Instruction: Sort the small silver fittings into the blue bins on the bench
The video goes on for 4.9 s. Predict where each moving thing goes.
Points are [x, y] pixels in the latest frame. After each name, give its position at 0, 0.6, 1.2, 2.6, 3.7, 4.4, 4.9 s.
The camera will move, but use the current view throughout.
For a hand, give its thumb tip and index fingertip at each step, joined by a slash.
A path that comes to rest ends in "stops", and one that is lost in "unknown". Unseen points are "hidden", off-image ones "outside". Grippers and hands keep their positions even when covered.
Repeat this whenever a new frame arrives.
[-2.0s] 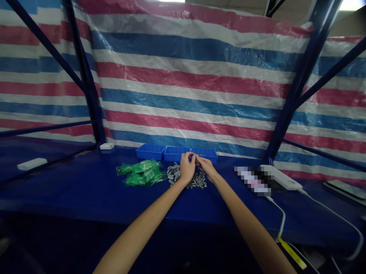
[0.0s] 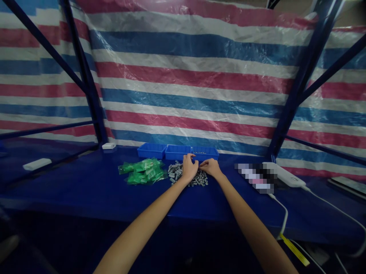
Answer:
small silver fitting: [199, 166] [198, 156] [196, 154] hidden hidden hidden hidden
small silver fitting: hidden hidden hidden hidden [196, 154] [204, 152] hidden
left hand: [195, 161]/[195, 157] [197, 156]/[197, 157] [196, 154]/[195, 157] [202, 171]/[202, 173] [195, 153]/[195, 154] [200, 166]/[201, 165] [199, 168]/[200, 166]
right hand: [200, 168]/[200, 168] [199, 158]/[199, 154] [196, 159]/[196, 156] [204, 154]/[204, 151] [197, 156]/[195, 154] [204, 154]/[204, 151] [205, 156]/[202, 153]

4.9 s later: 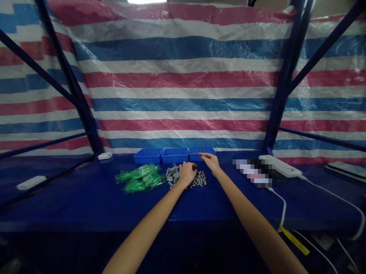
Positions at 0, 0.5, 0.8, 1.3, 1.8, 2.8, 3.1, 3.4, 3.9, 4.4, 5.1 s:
small silver fitting: hidden [194, 157] [193, 156] [204, 154] hidden hidden hidden hidden hidden hidden hidden
small silver fitting: hidden hidden hidden hidden hidden [193, 154] [201, 155] hidden hidden hidden hidden
left hand: [196, 169]/[198, 167] [193, 157]/[194, 157] [193, 157]/[194, 156] [202, 170]/[200, 172] [200, 173]/[201, 174] [193, 155]/[192, 156] [203, 167]/[200, 163] [204, 172]/[204, 172] [203, 172]/[204, 172] [201, 173]/[201, 171] [203, 173]/[200, 174]
right hand: [201, 156]/[198, 154] [194, 157]/[192, 159] [194, 156]/[193, 155] [204, 153]/[203, 155] [202, 152]/[201, 149] [195, 155]/[192, 154] [200, 154]/[200, 154] [199, 153]/[197, 150] [203, 155]/[200, 153] [202, 156]/[199, 154] [201, 157]/[197, 156]

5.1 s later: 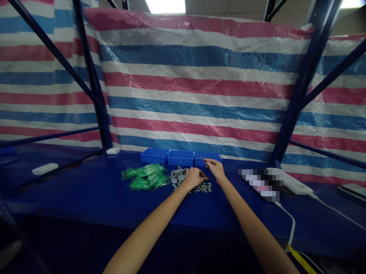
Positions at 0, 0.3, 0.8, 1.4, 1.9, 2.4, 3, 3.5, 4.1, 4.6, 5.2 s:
small silver fitting: hidden hidden [207, 175] [201, 162] [199, 159] [204, 160] hidden hidden hidden hidden hidden
small silver fitting: hidden hidden hidden hidden hidden hidden hidden hidden hidden [213, 185] [202, 162]
left hand: [208, 178]/[205, 179] [210, 179]/[206, 180] [206, 175]/[205, 175] [200, 164]/[200, 162] [198, 159]/[200, 159] [204, 167]/[203, 163] [211, 179]/[209, 176] [211, 184]/[210, 181] [211, 186]/[209, 182] [213, 185]/[211, 184] [201, 162]/[202, 161]
right hand: [207, 162]/[203, 160] [206, 162]/[203, 161] [206, 162]/[203, 161] [202, 164]/[200, 164] [199, 161]/[197, 164] [204, 161]/[204, 161] [206, 158]/[207, 155] [211, 159]/[209, 157] [211, 159]/[209, 158] [210, 159]/[208, 159] [202, 162]/[200, 163]

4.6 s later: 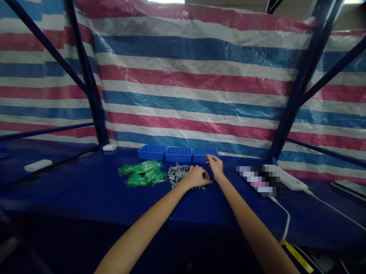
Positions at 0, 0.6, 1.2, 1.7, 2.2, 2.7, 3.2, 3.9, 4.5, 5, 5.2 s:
small silver fitting: [210, 181] [200, 158] [200, 156] [200, 156] [207, 156] hidden hidden hidden hidden hidden hidden
left hand: [211, 182]/[208, 181] [199, 159]/[200, 158] [200, 157]/[199, 156] [198, 157]/[198, 157] [203, 173]/[203, 171] [205, 178]/[206, 177] [203, 174]/[204, 175] [198, 169]/[198, 167] [202, 167]/[201, 173] [201, 163]/[200, 160] [200, 161]/[200, 159]
right hand: [208, 156]/[205, 156] [200, 159]/[198, 160] [201, 155]/[199, 155] [200, 155]/[199, 158] [206, 155]/[206, 155] [206, 155]/[204, 153] [206, 157]/[203, 155] [201, 169]/[200, 167] [204, 173]/[203, 170] [204, 164]/[201, 162] [202, 161]/[199, 158]

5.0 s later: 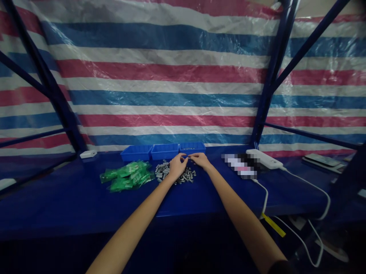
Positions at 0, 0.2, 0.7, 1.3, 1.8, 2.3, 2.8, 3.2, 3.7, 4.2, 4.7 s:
small silver fitting: hidden hidden hidden hidden [190, 166] [184, 155] [185, 154] hidden hidden hidden hidden
left hand: [187, 158]/[187, 155] [186, 156]/[186, 154] [184, 153]/[184, 153] [192, 168]/[190, 168] [188, 167]/[191, 164] [183, 154]/[184, 152] [185, 154]/[183, 152] [189, 168]/[189, 167] [186, 160]/[188, 158] [182, 153]/[184, 153] [185, 153]/[186, 154]
right hand: [190, 158]/[188, 157] [188, 155]/[185, 153] [185, 155]/[182, 154] [192, 146]/[192, 141] [191, 152]/[188, 150] [186, 155]/[185, 156] [186, 154]/[185, 156] [192, 148]/[191, 146] [188, 153]/[185, 154] [184, 155]/[182, 155] [186, 153]/[186, 156]

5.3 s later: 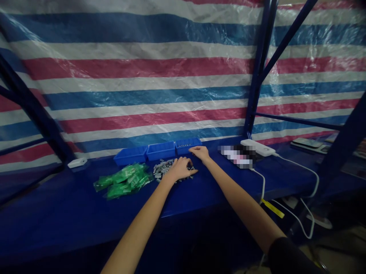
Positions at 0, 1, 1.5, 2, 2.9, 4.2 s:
small silver fitting: hidden hidden [186, 154] [181, 148] [187, 143] hidden
small silver fitting: hidden hidden hidden hidden [191, 165] [181, 151]
left hand: [198, 171]/[193, 166] [192, 168]/[192, 167] [187, 155]/[186, 155] [180, 148]/[179, 149] [192, 164]/[190, 168] [181, 152]/[182, 152]
right hand: [189, 150]/[189, 150] [187, 149]/[186, 147] [185, 148]/[183, 151] [181, 147]/[179, 151] [189, 146]/[186, 143] [182, 150]/[183, 152]

